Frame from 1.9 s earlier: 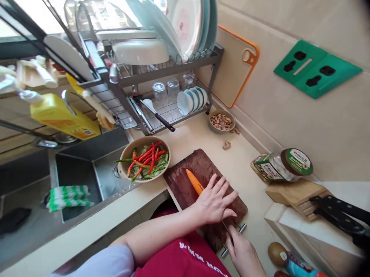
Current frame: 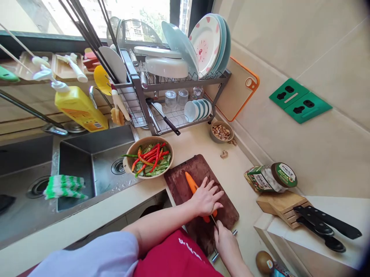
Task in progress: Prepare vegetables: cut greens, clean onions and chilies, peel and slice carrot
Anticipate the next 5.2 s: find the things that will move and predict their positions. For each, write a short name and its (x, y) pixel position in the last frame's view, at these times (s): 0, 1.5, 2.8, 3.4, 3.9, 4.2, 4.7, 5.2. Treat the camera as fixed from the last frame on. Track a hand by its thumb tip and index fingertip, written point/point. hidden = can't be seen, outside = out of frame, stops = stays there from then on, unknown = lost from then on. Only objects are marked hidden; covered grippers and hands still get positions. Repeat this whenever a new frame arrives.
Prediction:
cleaver with black handle: (212, 218) (207, 203) (237, 234) (226, 240) (225, 231) (224, 224) (222, 210) (221, 208)
peeled carrot: (199, 197) (199, 201) (192, 196) (185, 185) stops
peeled carrot half: hidden (209, 204) (205, 191) (202, 188) (206, 184) (202, 190) stops
left hand: (224, 207)/(225, 193) (193, 182)/(193, 183) (191, 196)/(191, 193) (212, 202)/(216, 201) (216, 208)/(219, 204) (217, 209)/(218, 210) stops
right hand: (218, 227)/(215, 227) (213, 221)/(211, 225) (235, 248)/(229, 257) (223, 262)/(215, 261) (222, 253)/(217, 250) (222, 250)/(218, 244) (222, 234)/(218, 234) (222, 232)/(218, 232)

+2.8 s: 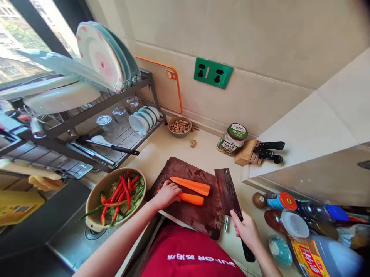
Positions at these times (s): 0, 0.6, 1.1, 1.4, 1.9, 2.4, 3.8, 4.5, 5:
cleaver with black handle: (230, 199) (226, 208) (222, 203) (219, 198) (212, 190) (210, 188) stops
peeled carrot: (184, 197) (172, 193) stops
left hand: (181, 199)/(180, 196) (202, 189)/(204, 186) (207, 192)/(207, 187) (208, 191)/(209, 191) (207, 190)/(208, 190) (206, 190)/(207, 191) stops
right hand: (232, 210)/(233, 219) (230, 227)/(226, 230) (227, 221)/(224, 221) (226, 219)/(222, 217) (220, 208)/(217, 210) (218, 207)/(216, 209) (217, 210)/(215, 213) (217, 208)/(215, 210) (216, 207)/(215, 210)

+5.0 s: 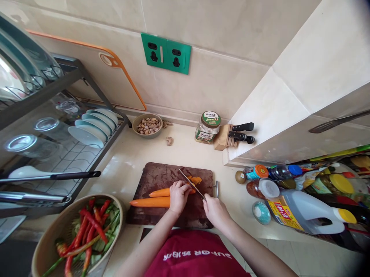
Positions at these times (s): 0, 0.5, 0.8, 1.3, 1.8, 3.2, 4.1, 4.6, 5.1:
cleaver with black handle: (193, 185) (194, 186) (193, 185) (192, 186) (191, 185) (187, 184) stops
left hand: (190, 189)/(192, 188) (189, 188)/(191, 188) (189, 188)/(190, 189) (188, 188)/(191, 190) (188, 189)/(190, 190) (186, 190)/(188, 190) (184, 191)/(186, 191) stops

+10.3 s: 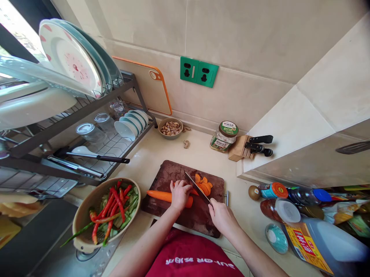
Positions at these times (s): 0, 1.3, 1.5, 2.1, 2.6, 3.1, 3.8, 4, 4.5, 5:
right hand: (211, 205)/(210, 208) (208, 202)/(208, 206) (206, 200)/(205, 203) stops

